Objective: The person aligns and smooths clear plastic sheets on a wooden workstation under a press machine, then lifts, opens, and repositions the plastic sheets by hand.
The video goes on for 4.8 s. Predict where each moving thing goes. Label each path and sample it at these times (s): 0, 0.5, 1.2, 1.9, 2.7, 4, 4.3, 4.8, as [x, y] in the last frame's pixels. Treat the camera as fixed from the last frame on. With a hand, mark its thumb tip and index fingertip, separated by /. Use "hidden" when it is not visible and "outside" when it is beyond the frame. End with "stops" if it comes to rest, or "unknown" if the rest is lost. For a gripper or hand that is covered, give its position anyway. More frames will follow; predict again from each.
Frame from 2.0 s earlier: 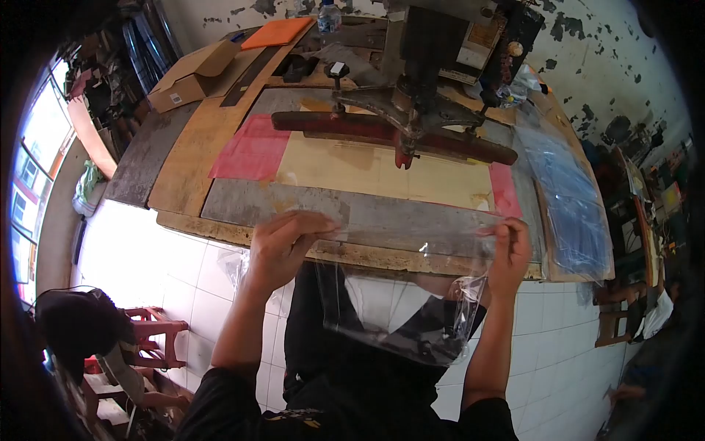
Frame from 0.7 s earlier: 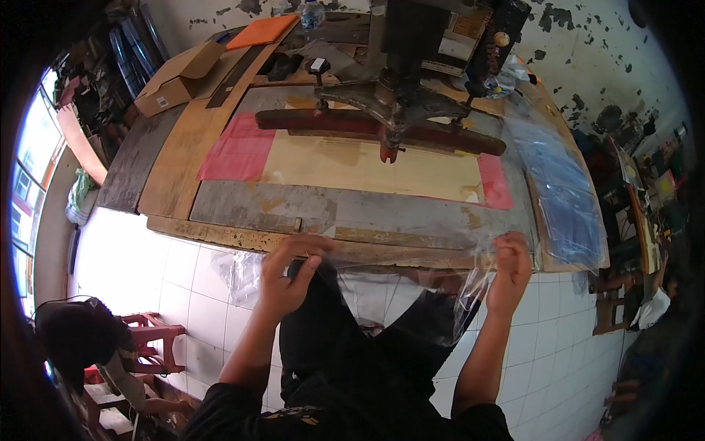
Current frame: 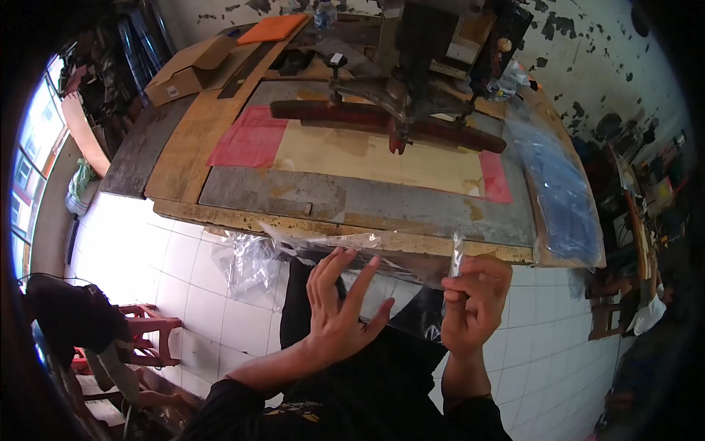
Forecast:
clear plastic bag: [380, 276] [382, 280] [374, 280] [382, 279] [371, 276] [370, 293] [378, 301] [404, 297]
left hand: [383, 297]/[375, 264] [383, 344]/[397, 271] [327, 268]/[388, 245] [364, 318]/[392, 260] [377, 291]/[398, 260] [393, 274]/[393, 259] [401, 274]/[392, 257] [365, 263]/[363, 247]
right hand: [440, 282]/[444, 280] [389, 322]/[393, 315] [394, 327]/[421, 254] [393, 324]/[419, 248] [389, 326]/[424, 242] [404, 274]/[404, 253] [413, 267]/[414, 252] [461, 239]/[459, 233]

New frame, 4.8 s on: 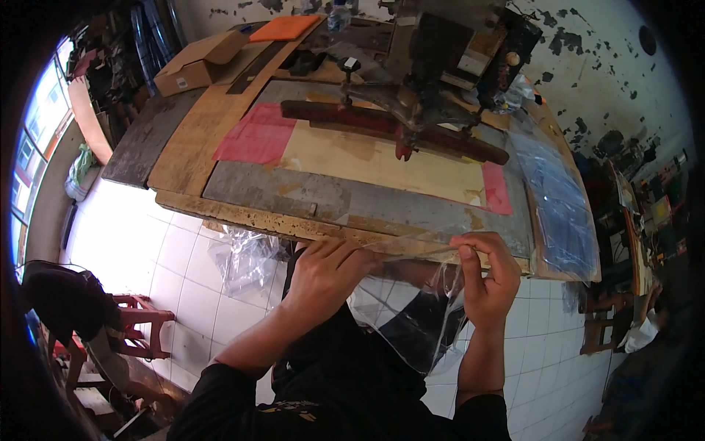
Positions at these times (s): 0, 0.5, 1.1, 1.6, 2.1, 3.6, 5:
clear plastic bag: [405, 300] [406, 299] [398, 278] [396, 282] [399, 274] [398, 255] [403, 260]
left hand: [368, 265]/[366, 249] [358, 257]/[360, 248] [335, 244]/[342, 233] [337, 277]/[333, 264] [341, 192]/[339, 171] [350, 189]/[351, 175] [345, 182]/[346, 167]
right hand: [463, 245]/[461, 240] [460, 240]/[460, 235] [478, 243]/[471, 240] [476, 249]/[469, 248] [496, 214]/[486, 217] [490, 203]/[480, 208] [492, 209]/[483, 211]

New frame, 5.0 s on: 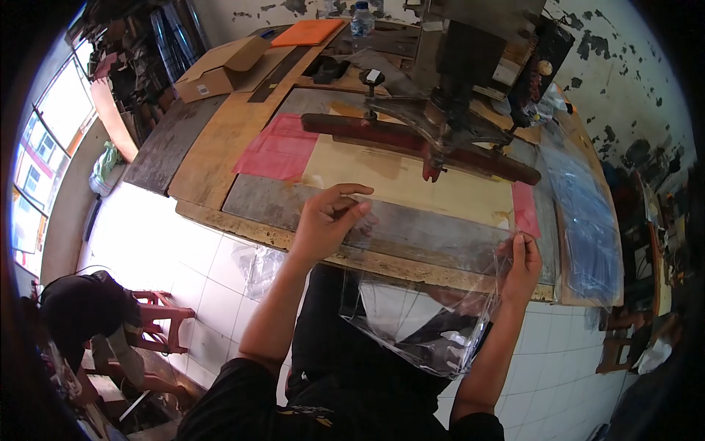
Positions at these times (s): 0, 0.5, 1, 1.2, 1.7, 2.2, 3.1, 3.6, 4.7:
clear plastic bag: [424, 289] [423, 289] [421, 290] [423, 288] [422, 288] [420, 289] [414, 292] [411, 289] [418, 248]
left hand: [367, 207]/[369, 190] [371, 214]/[370, 200] [369, 214]/[365, 203] [366, 217]/[369, 200] [369, 217]/[371, 194] [370, 215]/[369, 188] [364, 206]/[361, 205] [336, 256]/[330, 256] [366, 168]/[359, 164]
right hand: [520, 235]/[511, 238] [520, 234]/[511, 238] [518, 235]/[510, 239] [519, 236]/[510, 239] [522, 235]/[513, 239] [521, 236]/[512, 239] [518, 238]/[511, 240] [496, 291]/[494, 283] [488, 191]/[492, 192]

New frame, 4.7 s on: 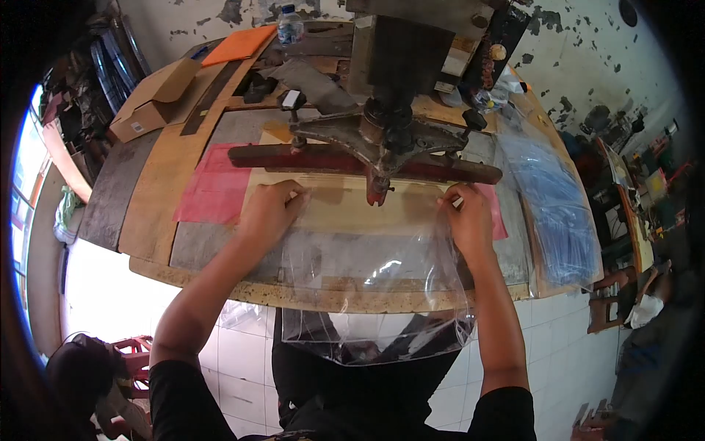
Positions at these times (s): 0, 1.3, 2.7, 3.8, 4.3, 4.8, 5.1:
clear plastic bag: [374, 276] [381, 257] [373, 262] [371, 279] stops
left hand: [305, 198]/[298, 194] [299, 199]/[303, 188] [298, 202]/[301, 191] [270, 256]/[267, 237] [269, 254]/[267, 243] unknown
right hand: [445, 200]/[449, 200] [453, 200]/[446, 189] [453, 202]/[446, 190] [477, 252]/[477, 244] [479, 255]/[480, 249] [479, 255]/[483, 252] [479, 255]/[483, 254]

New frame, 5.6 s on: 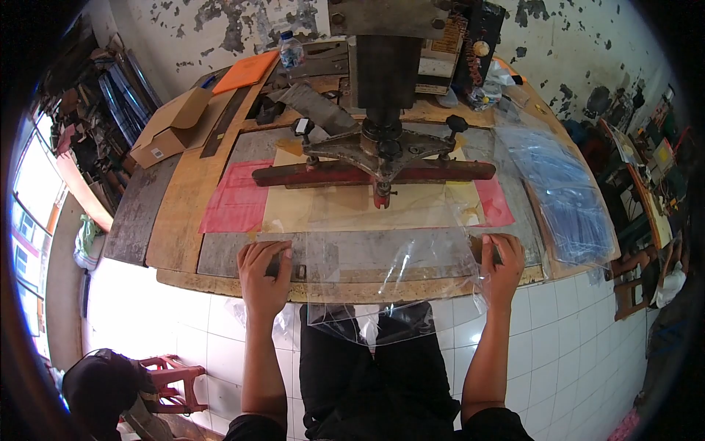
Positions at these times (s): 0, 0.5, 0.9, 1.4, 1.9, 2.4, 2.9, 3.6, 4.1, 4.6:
clear plastic bag: [386, 271] [385, 272] [386, 273] [380, 275] [396, 315] [392, 347] [235, 334] [251, 318] [272, 323] hidden
left hand: [286, 253]/[287, 246] [286, 254]/[286, 247] [288, 256]/[285, 246] [302, 266]/[296, 250] [315, 317]/[313, 300] [320, 348]/[319, 335] [154, 333]/[153, 322] [211, 298]/[210, 296] [272, 292]/[270, 283] [216, 258]/[210, 256]
right hand: [486, 239]/[489, 238] [485, 240]/[489, 238] [481, 228]/[482, 225] [470, 210]/[470, 211] [519, 285]/[519, 271] [537, 356]/[543, 295] [486, 311]/[506, 280] [477, 297]/[497, 278] stops

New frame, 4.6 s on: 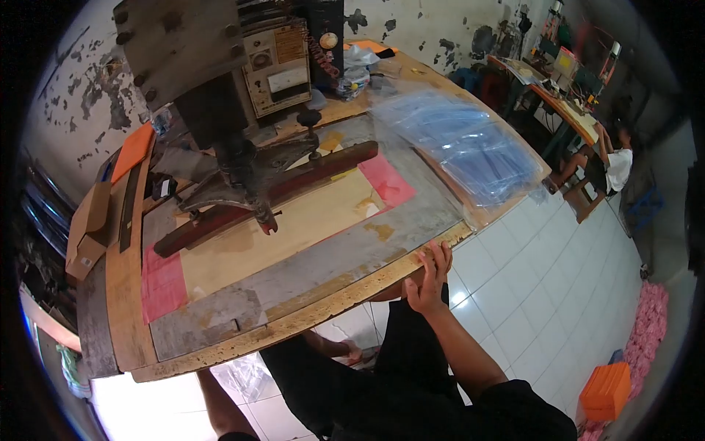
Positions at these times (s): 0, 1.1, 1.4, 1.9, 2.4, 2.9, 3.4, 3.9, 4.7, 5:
left hand: [175, 339]/[170, 339] [167, 405]/[125, 402] [215, 352]/[156, 303] [198, 339]/[158, 289] [201, 333]/[165, 289] [199, 330]/[167, 291] [195, 320]/[172, 292] [198, 313]/[185, 296] stops
right hand: [407, 277]/[420, 252] [422, 272]/[426, 236] [426, 255]/[426, 219] [409, 252]/[406, 223] [394, 218]/[407, 176] [408, 222]/[428, 184] [399, 205]/[428, 165] [414, 226]/[445, 179] [402, 237]/[417, 191] [402, 250]/[412, 207]

